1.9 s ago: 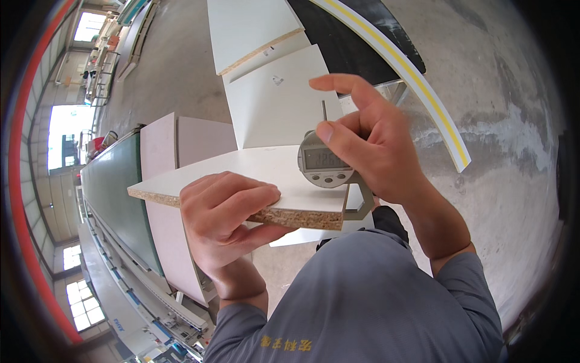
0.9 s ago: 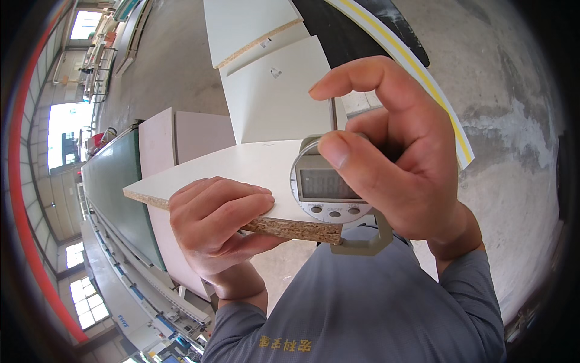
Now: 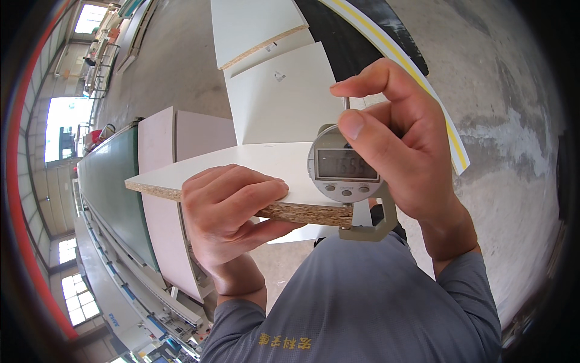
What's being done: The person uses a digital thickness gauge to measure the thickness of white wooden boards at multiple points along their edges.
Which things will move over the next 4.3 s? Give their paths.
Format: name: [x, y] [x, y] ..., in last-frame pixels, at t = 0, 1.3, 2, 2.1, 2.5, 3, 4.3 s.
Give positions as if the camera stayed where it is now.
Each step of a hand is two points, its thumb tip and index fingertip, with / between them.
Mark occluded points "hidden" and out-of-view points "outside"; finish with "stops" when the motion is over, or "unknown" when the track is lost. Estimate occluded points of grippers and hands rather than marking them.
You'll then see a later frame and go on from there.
digital thickness gauge: [350, 172] [346, 174] [351, 167] [353, 158] [349, 152] [348, 150] [351, 138]
white laminated particleboard panel: [267, 167] [265, 170] [274, 169] [273, 168] [287, 165] [289, 160] [299, 156]
left hand: [293, 221]/[280, 187] [296, 220]/[282, 187] [294, 225]/[278, 192] [295, 231]/[279, 194] [297, 236]/[274, 193] [296, 235]/[272, 189] [285, 232]/[260, 189]
right hand: [351, 118]/[337, 94] [343, 121]/[335, 97] [348, 126]/[339, 82] [351, 129]/[347, 94] [347, 129]/[347, 115] [345, 124]/[344, 113] [351, 122]/[349, 112]

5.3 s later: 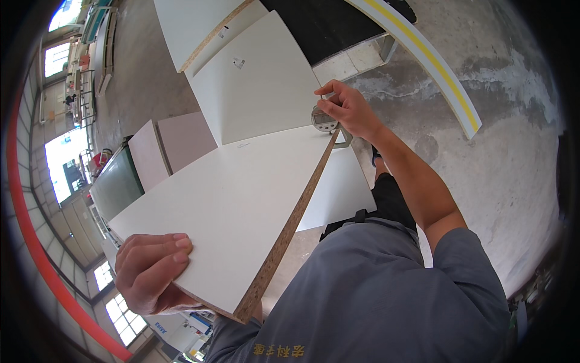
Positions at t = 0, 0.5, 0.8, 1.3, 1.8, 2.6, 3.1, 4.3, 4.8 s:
digital thickness gauge: [326, 122] [331, 120] [336, 114] [334, 114] [334, 113] [381, 129] [401, 159] [406, 156] [414, 163]
white laminated particleboard panel: [236, 200] [240, 192] [246, 184] [246, 181] [244, 179] [229, 181] [185, 163] [202, 178] [201, 180]
left hand: [229, 291]/[181, 258] [217, 290]/[173, 265] [196, 291]/[159, 262] [186, 284]/[159, 262] [176, 268]/[153, 252] [152, 222]/[144, 197] [113, 206]/[87, 163] [112, 216]/[92, 186] [162, 193]/[142, 182]
right hand: [319, 103]/[317, 98] [327, 104]/[322, 88] [332, 99]/[331, 90] [329, 100]/[329, 97] [329, 99]/[330, 97] [382, 115]/[380, 101] [403, 145]/[403, 135] [410, 142]/[410, 132] [420, 148]/[421, 134]

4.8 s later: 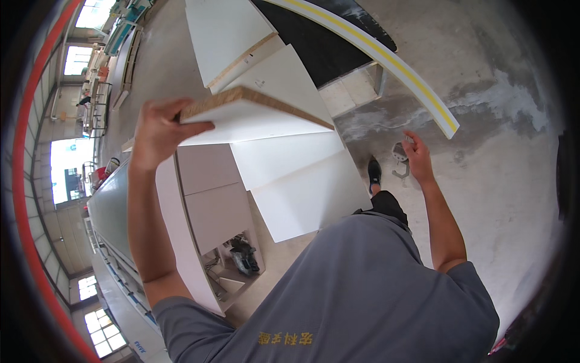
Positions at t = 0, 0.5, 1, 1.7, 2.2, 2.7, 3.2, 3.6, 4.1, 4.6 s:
digital thickness gauge: [401, 157] [409, 117] [354, 142] [377, 128] [364, 60] [304, 134] [300, 136] stops
white laminated particleboard panel: [240, 120] [243, 114] [231, 102] [225, 105] [227, 127] [232, 171] [236, 172] [235, 172] [237, 168] [238, 165]
left hand: [207, 124]/[196, 112] [226, 96]/[212, 89] [229, 53]/[217, 53] [240, 50]/[223, 45] [234, 92]/[216, 84] [245, 176]/[226, 164] [246, 181]/[227, 169] [246, 181]/[226, 169] [242, 179]/[225, 166] [247, 184]/[228, 170]
right hand: [403, 142]/[404, 133] [416, 91]/[409, 78] [348, 142]/[341, 128] [370, 114]/[369, 104] [368, 17]/outside [299, 90]/[284, 50] [286, 96]/[274, 80] [283, 89]/[276, 82] [283, 89]/[276, 82] [285, 97]/[275, 73]

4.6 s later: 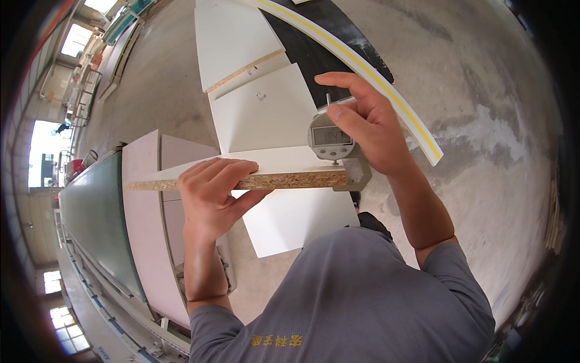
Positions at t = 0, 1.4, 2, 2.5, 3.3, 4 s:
white laminated particleboard panel: [263, 167] [275, 149] [276, 148] [283, 142] [283, 135] [282, 130]
left hand: [268, 188]/[254, 170] [269, 189]/[244, 165] [270, 186]/[244, 162] [262, 175]/[234, 152] [252, 152]/[225, 134] [251, 140]/[224, 123]
right hand: [329, 107]/[319, 84] [328, 121]/[325, 116] [329, 120]/[326, 115] [327, 127]/[325, 117] [328, 130]/[325, 128] [327, 129]/[325, 130]

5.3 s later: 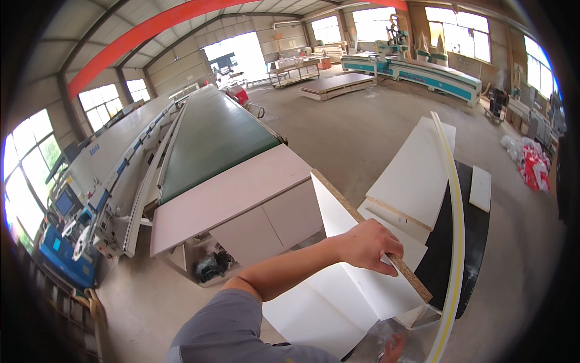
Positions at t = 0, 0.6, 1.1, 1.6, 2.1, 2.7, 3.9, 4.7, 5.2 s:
digital thickness gauge: [385, 348] [398, 330] [400, 334] [403, 339] [290, 322] [201, 296] [223, 249] [243, 249] [262, 248]
white laminated particleboard panel: [372, 259] [358, 257] [366, 259] [317, 262] [196, 298] [144, 278] [175, 224] [180, 219] [180, 219]
left hand: [393, 273]/[393, 258] [344, 214]/[330, 187] [331, 217]/[339, 222] [268, 237]/[271, 246] [167, 292]/[173, 300] [133, 292]/[139, 299] [166, 244]/[158, 237] [231, 235]/[238, 235] [262, 239]/[267, 246]
right hand: [387, 343]/[398, 332] [402, 321]/[407, 325] [402, 324]/[410, 323] [410, 316]/[407, 318] [279, 301]/[283, 307] [193, 283]/[197, 289] [221, 240]/[222, 248] [242, 294]/[240, 298] [266, 248]/[280, 248]

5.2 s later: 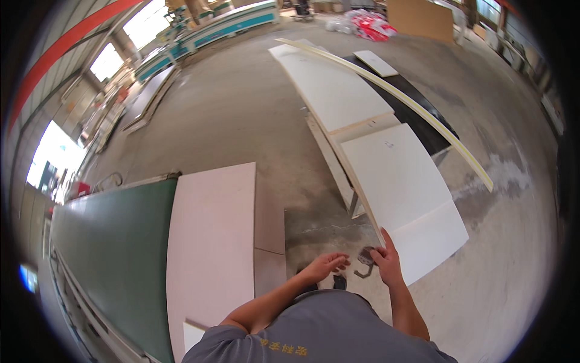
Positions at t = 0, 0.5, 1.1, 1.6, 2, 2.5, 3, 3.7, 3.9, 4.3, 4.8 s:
digital thickness gauge: [366, 260] [346, 177] [352, 145] [390, 202] [395, 250] [388, 244] [388, 270] [410, 296] [412, 296] [424, 289] [472, 233]
white laminated particleboard panel: [399, 177] [399, 177] [399, 177] [399, 177] [385, 184] [387, 196] [382, 202] [382, 200] [381, 199] [385, 185] [407, 167]
left hand: [343, 260]/[348, 258] [340, 176]/[341, 182] [346, 145]/[354, 148] [367, 192]/[378, 187] [352, 159]/[348, 140] [344, 175]/[339, 157] [346, 228]/[370, 222] [341, 231]/[374, 223] [345, 226]/[375, 222] [369, 177]/[387, 190] [415, 146]/[425, 145]
right hand: [373, 252]/[375, 237] [358, 167]/[354, 164] [365, 143]/[365, 138] [402, 202]/[401, 200] [404, 244]/[401, 245] [397, 238]/[394, 239] [401, 267]/[397, 265] [417, 293]/[416, 284] [420, 291]/[420, 280] [437, 285]/[439, 273] [487, 229]/[493, 220]

